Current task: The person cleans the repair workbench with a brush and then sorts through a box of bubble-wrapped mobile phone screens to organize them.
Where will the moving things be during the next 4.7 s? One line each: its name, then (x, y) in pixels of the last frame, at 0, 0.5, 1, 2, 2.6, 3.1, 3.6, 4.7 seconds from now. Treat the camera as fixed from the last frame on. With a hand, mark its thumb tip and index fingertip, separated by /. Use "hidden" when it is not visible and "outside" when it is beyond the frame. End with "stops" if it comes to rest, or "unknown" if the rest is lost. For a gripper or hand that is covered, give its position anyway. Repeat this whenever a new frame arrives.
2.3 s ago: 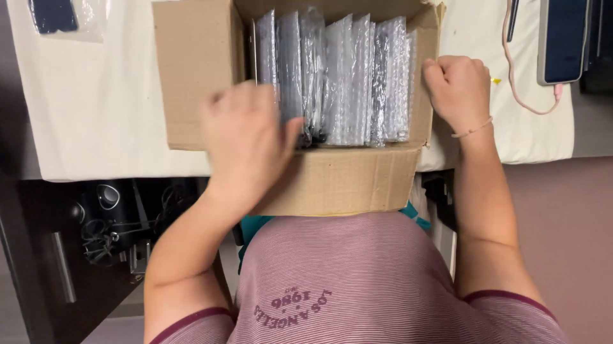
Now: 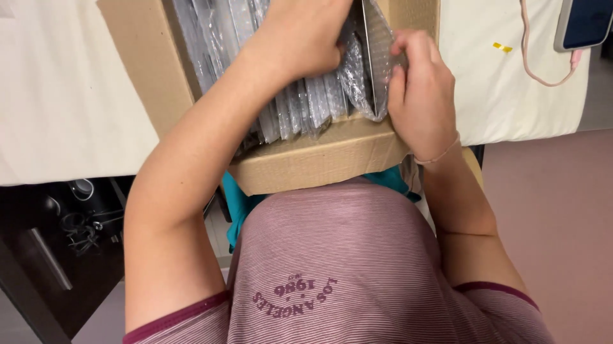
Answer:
bubble-wrapped phone screen with dark flex cable: (378, 57) (401, 36) (416, 7) (428, 16) (46, 69) (39, 68) stops
dark phone screen in clear sleeve: hidden hidden hidden hidden (350, 53) (370, 52) (365, 45) (394, 42)
right hand: (405, 73)/(396, 58) (397, 67)/(401, 53) (423, 53)/(424, 39) (462, 47)/(488, 2) (342, 86)/(364, 39) (380, 72)/(374, 56) (405, 62)/(380, 50) (382, 36)/(409, 1)

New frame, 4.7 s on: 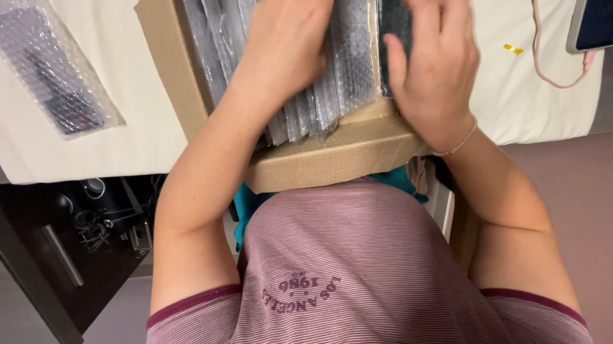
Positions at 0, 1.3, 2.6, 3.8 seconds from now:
dark phone screen in clear sleeve: (397, 43) (418, 31) (418, 31) hidden
bubble-wrapped phone screen with grey patches: (352, 53) (328, 44) (395, 49) (395, 101)
bubble-wrapped phone screen with orange connectors: hidden (315, 115) (342, 64) (385, 32)
right hand: (385, 37)/(411, 2) (379, 109)/(380, 112) (419, 103)/(459, 32) (431, 55)/(429, 64)

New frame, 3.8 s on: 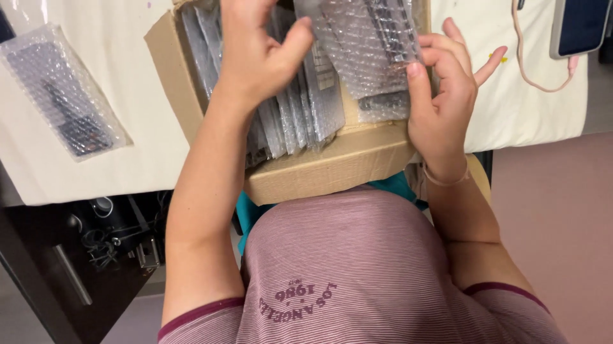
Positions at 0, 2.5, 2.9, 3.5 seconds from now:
bubble-wrapped phone screen with orange connectors: (369, 43) hidden (60, 106) (60, 106)
bubble-wrapped phone screen with white 6S PLU label: (326, 86) (331, 52) (398, 46) (386, 37)
right hand: (416, 62)/(414, 70) (339, 80)/(336, 40) (432, 51)/(433, 30) (437, 86)/(422, 94)

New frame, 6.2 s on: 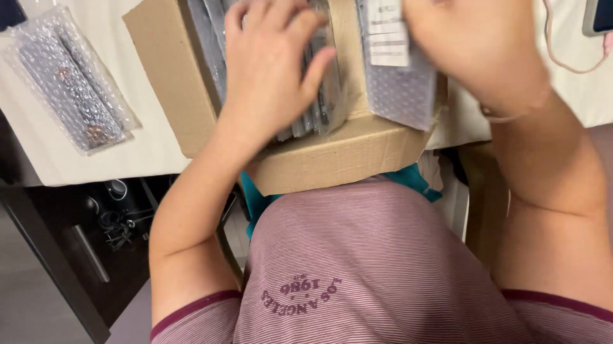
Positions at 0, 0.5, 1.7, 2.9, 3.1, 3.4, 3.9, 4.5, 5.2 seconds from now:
bubble-wrapped phone screen with white 6S PLU label: (404, 26) (416, 41) stops
black phone screen in clear plastic: hidden (330, 86) (354, 85) (351, 72) (354, 76) hidden hidden hidden hidden
bubble-wrapped grey phone screen: hidden hidden (322, 77) (304, 69) (321, 70) (343, 73) (342, 54) (360, 110) hidden
phone screen with stickers in clear plastic: hidden hidden hidden hidden hidden (319, 52) (319, 52) (335, 63) (322, 85)
left hand: (339, 70)/(319, 32) (318, 86)/(295, 14) (308, 86)/(295, 26) (273, 86)/(273, 62) (305, 85)/(312, 63) (304, 97)/(293, 35) (294, 82)/(280, 61) (307, 83)/(273, 66) (321, 87)/(318, 36)

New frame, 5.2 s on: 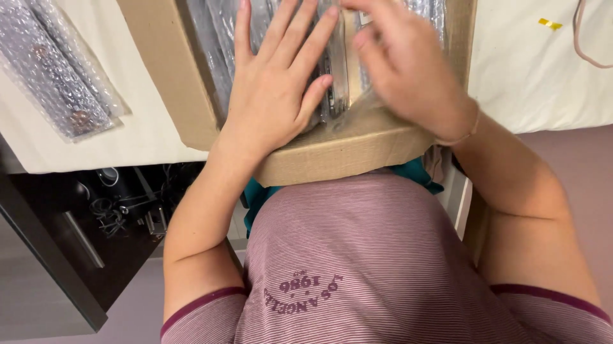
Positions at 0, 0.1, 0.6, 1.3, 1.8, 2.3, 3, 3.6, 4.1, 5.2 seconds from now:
bubble-wrapped phone screen with white 6S PLU label: (426, 24) (388, 41) (384, 32) (465, 12) (422, 26) outside (7, 41) (36, 81) (78, 76) outside
phone screen with stickers in clear plastic: (330, 76) (330, 70) (328, 66) (321, 31) stops
left hand: (327, 76)/(327, 17) (320, 73)/(322, 29) (321, 77)/(317, 31) (347, 70)/(363, 7) outside outside (89, 26)/outside (64, 58)/outside (94, 42)/(27, 43) unknown
right hand: (361, 28)/(378, 21) (398, 14)/(414, 21) (395, 41)/outside (395, 78)/(545, 24) (527, 67)/(523, 41) outside (551, 13)/outside (505, 54)/(513, 31) (488, 49)/(505, 19) (508, 17)/outside

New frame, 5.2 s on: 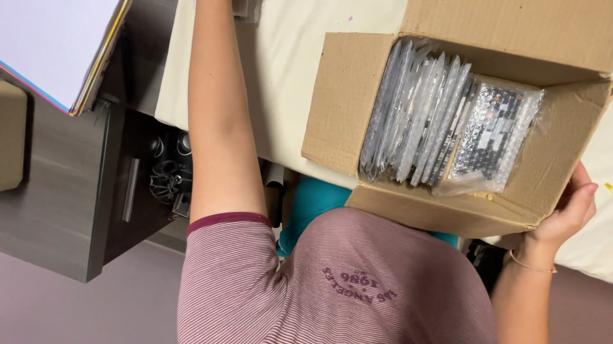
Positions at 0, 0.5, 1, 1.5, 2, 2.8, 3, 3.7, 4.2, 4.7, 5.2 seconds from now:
cardboard box: (465, 129) (465, 129) (465, 129) (465, 129) (464, 171) (496, 139) (513, 137) (529, 192) (380, 202) (68, 281) (12, 266)
phone screen with orange cable in clear bag: hidden hidden hidden (230, 14) (235, 29) stops
right hand: (595, 186)/(564, 156) (596, 194)/(560, 162) (582, 187)/(566, 208) (480, 209)/(489, 189) (507, 227)/(503, 207) outside (578, 99)/outside (583, 199)/outside (455, 155)/(452, 94) (390, 121)/(362, 93) (423, 108)/(420, 101)

